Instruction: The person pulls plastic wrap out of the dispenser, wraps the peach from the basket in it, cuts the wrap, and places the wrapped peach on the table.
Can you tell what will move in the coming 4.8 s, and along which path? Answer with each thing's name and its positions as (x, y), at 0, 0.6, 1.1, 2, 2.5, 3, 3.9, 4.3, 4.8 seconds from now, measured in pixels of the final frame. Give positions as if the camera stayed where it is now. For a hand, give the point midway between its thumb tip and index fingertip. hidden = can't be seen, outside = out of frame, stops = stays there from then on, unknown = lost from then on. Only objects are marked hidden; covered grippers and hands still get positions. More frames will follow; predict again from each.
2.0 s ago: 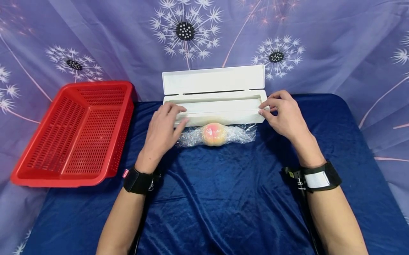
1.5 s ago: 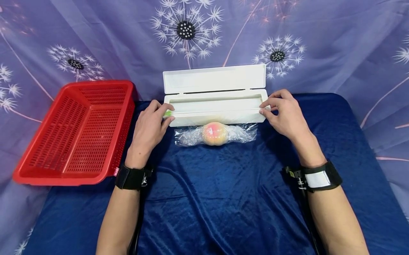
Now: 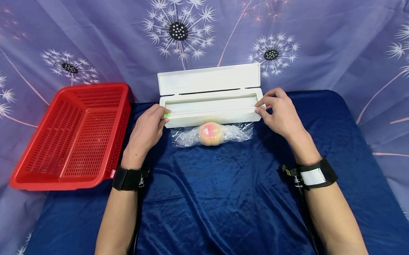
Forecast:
green slide cutter: (166, 115) (168, 115) (169, 115) (171, 114) (174, 113) (177, 112) (182, 112) (183, 112) (186, 111)
left hand: (171, 116) (171, 116) (171, 115) (173, 114) (174, 113) (179, 113) (184, 113) stops

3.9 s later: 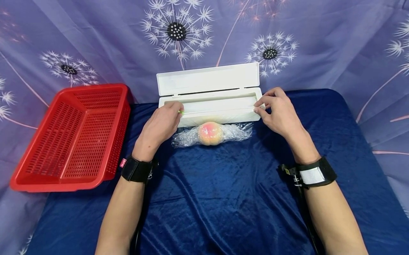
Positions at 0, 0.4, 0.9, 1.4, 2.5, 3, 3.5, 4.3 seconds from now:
green slide cutter: (181, 112) (182, 112) (184, 112) (187, 112) (194, 111) (197, 111) (199, 111) (202, 110)
left hand: (183, 113) (185, 113) (186, 113) (189, 113) (196, 112) (199, 112) (200, 111) (203, 111)

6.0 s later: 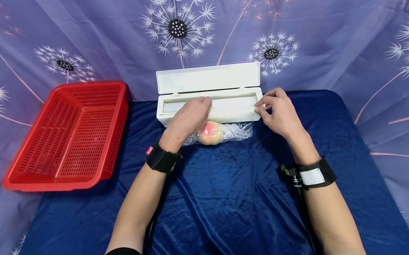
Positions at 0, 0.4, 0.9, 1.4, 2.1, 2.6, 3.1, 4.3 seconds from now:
left hand: (210, 109) (209, 109) (211, 109) (211, 109) (214, 108) (220, 107) (224, 107) (233, 106)

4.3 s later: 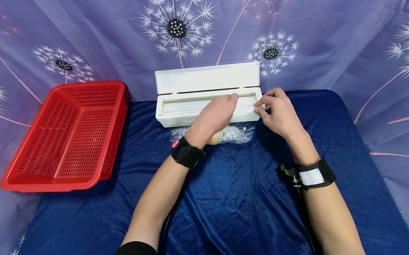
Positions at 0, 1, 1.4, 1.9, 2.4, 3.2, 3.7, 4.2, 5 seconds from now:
left hand: (233, 106) (237, 105) (238, 105) (239, 105) (241, 106) (243, 107) (244, 108) (244, 108) (248, 110)

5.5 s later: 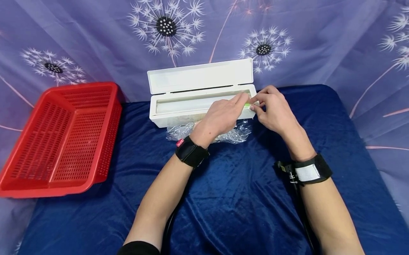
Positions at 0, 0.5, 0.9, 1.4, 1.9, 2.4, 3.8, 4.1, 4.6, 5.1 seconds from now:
pink and yellow peach: (210, 138) (210, 138) (210, 138) (210, 138) (210, 138) (210, 138) (210, 138) (210, 138) (204, 132) (205, 132)
clear plastic wrap sheet: (223, 137) (223, 137) (223, 137) (223, 137) (223, 137) (223, 137) (223, 137) (223, 137) (216, 133) (216, 131)
left hand: (242, 108) (242, 109) (239, 110) (240, 110) (243, 110) (245, 109) (219, 110) (211, 122) (213, 136) (210, 131)

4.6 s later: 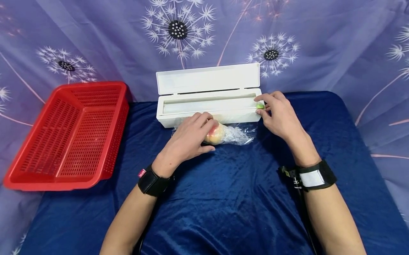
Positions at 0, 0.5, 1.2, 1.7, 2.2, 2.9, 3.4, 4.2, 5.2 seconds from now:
clear plastic wrap sheet: (224, 135) (223, 133) (222, 132) (216, 136) (214, 141) (214, 137) (218, 134) (218, 139) (206, 151)
right hand: (259, 106) (260, 105) (247, 106) (218, 135) (216, 144) (217, 136) (218, 132) (221, 131) (215, 144)

